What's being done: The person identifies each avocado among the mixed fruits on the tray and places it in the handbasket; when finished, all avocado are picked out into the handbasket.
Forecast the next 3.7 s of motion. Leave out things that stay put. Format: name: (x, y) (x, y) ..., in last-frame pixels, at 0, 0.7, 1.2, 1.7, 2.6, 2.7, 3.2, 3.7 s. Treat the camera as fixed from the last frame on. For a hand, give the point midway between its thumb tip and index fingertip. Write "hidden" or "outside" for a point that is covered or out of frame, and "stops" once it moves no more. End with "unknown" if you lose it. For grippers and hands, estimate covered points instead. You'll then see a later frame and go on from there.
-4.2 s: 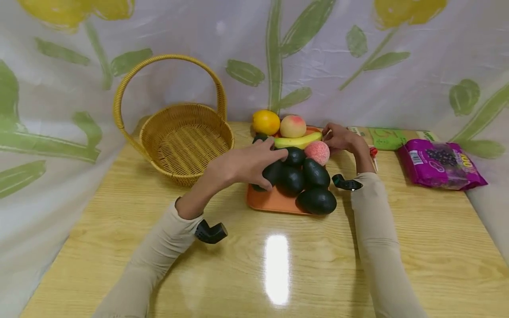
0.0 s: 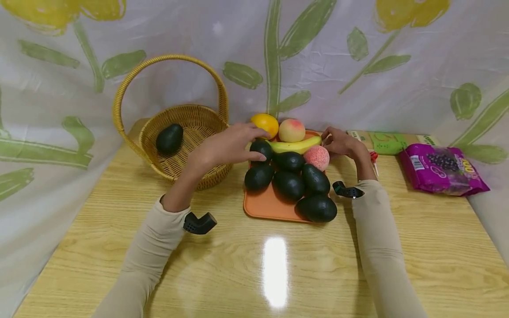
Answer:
dark green avocado: (258, 177) (258, 177) (260, 178) (260, 178) (259, 175) (260, 173) (261, 152) (258, 123)
left hand: (261, 150) (271, 172) (266, 179) (263, 182) (258, 178) (258, 176) (261, 156) (259, 130)

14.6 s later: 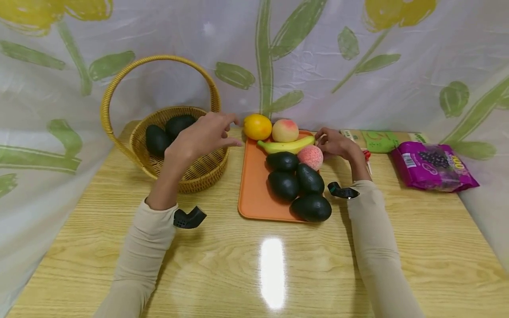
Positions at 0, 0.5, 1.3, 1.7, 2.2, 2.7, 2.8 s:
dark green avocado: (283, 185) (283, 185) (283, 186) (276, 187) (267, 186) (258, 167) (249, 160)
left hand: (237, 137) (266, 165) (282, 187) (279, 193) (275, 187) (264, 165) (256, 159)

